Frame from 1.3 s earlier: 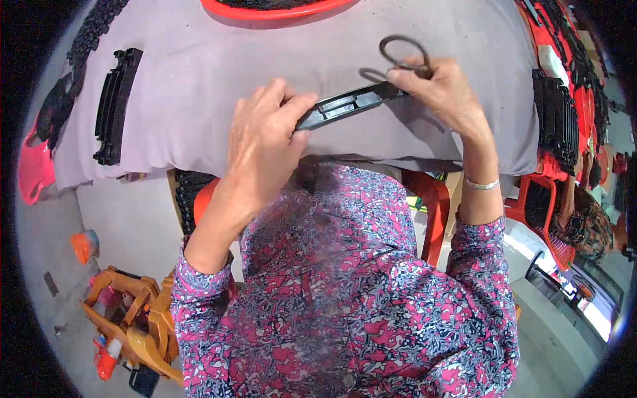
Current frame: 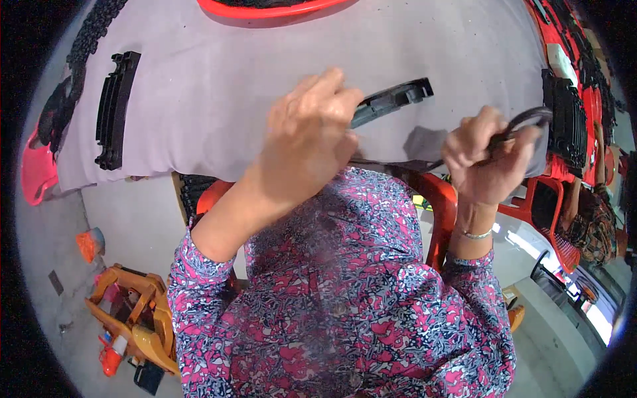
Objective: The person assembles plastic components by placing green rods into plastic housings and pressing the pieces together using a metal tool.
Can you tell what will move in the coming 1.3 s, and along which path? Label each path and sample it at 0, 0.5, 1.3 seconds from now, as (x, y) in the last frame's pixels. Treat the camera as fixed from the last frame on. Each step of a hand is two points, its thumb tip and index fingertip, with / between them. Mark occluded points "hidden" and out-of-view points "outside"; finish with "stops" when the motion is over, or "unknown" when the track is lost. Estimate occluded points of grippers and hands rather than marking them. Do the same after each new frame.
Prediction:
dark metal scissors: (501, 138) (482, 81) (457, 82)
left hand: (350, 130)/(355, 95) (343, 141)/(363, 123) (354, 146)/(366, 126)
right hand: (532, 125)/(480, 151) (518, 68)/(477, 91) (483, 55)/(458, 88)

